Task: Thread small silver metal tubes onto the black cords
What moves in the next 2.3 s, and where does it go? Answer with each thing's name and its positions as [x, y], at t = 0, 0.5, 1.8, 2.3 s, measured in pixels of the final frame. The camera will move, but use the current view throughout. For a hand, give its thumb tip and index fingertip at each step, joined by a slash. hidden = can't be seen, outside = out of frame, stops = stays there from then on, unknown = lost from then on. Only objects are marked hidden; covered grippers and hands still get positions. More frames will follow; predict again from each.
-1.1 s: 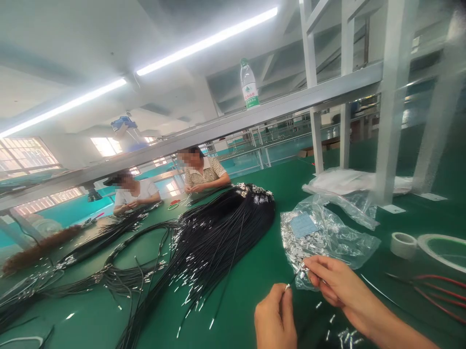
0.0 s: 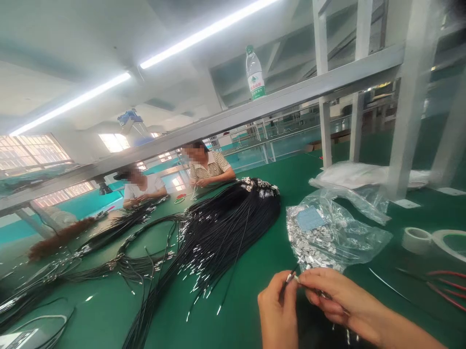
handful of small silver metal tubes: [325, 296] [330, 276] [325, 284] [323, 285]
black cord: [288, 279] [297, 273] stops
right hand: [297, 277]/[308, 292] [307, 253]/[311, 266] [304, 259]/[303, 269] [303, 259]/[301, 267]

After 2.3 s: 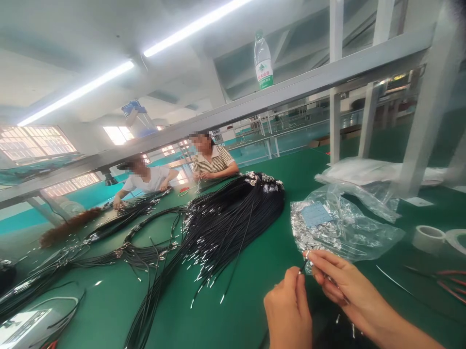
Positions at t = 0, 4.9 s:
black cord: [301, 269] outside
left hand: [296, 277]/[304, 278] outside

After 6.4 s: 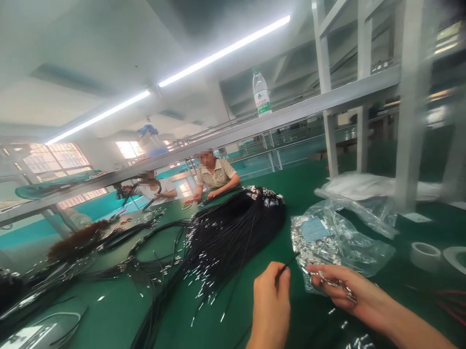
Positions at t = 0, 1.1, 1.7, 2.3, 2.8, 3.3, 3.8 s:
handful of small silver metal tubes: [336, 285] [332, 306] [336, 286] [329, 290] [328, 294] [338, 287] [335, 293]
black cord: [286, 266] [295, 284] [297, 278] [300, 282] [296, 283] [305, 284] [307, 289]
left hand: [286, 270]/[293, 281] [304, 293]/[300, 295] [294, 282]/[303, 298] [299, 287]/[304, 307] [298, 286]/[304, 284] [299, 287]/[306, 302] [302, 293]/[310, 306]
right hand: [317, 271]/[311, 269] [300, 285]/[308, 297] [311, 261]/[318, 274] [307, 259]/[312, 274] [306, 268]/[307, 281] [317, 269]/[312, 267] [315, 272]/[309, 271]

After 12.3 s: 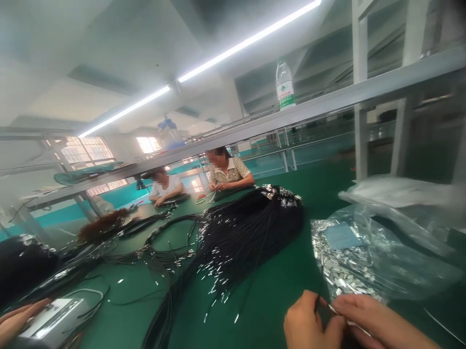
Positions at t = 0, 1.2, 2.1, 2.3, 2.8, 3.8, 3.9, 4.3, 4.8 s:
handful of small silver metal tubes: hidden [385, 297] [388, 299] [389, 302] [384, 302] [375, 302] [374, 308] [373, 329] [368, 332]
black cord: [323, 302] [334, 292] [339, 297] [338, 299] [337, 303] [330, 293] [327, 304] [336, 312] [330, 312]
left hand: [334, 321]/[328, 310] [320, 301]/[333, 307] [327, 307]/[341, 324] [327, 309]/[340, 330] [328, 310]/[343, 332] [331, 300]/[337, 309] [336, 306]/[339, 304] [346, 319]/[360, 320] [342, 317]/[346, 319]

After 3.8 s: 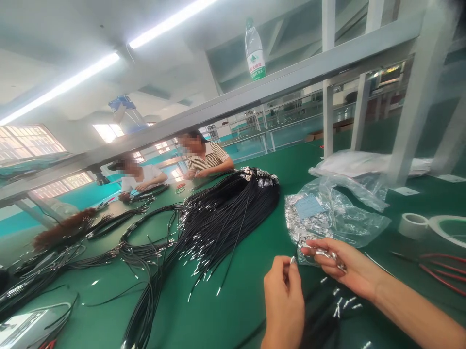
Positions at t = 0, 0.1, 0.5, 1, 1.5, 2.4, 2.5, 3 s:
handful of small silver metal tubes: [330, 257] [329, 262] [326, 279] [323, 282] [326, 279] [336, 259] [336, 258] [334, 262]
black cord: [296, 257] [293, 267] [299, 272] [295, 272] [290, 268] [306, 263] [307, 264] [304, 267]
left hand: [296, 263]/[301, 269] [300, 267]/[302, 265] [307, 275]/[318, 274] [304, 274]/[308, 275] [300, 268]/[299, 271] [304, 274]/[310, 292] stops
right hand: [312, 245]/[309, 246] [309, 250]/[304, 250] [303, 260]/[295, 266] [297, 260]/[301, 277] [299, 269]/[295, 272] [309, 239]/[309, 239] stops

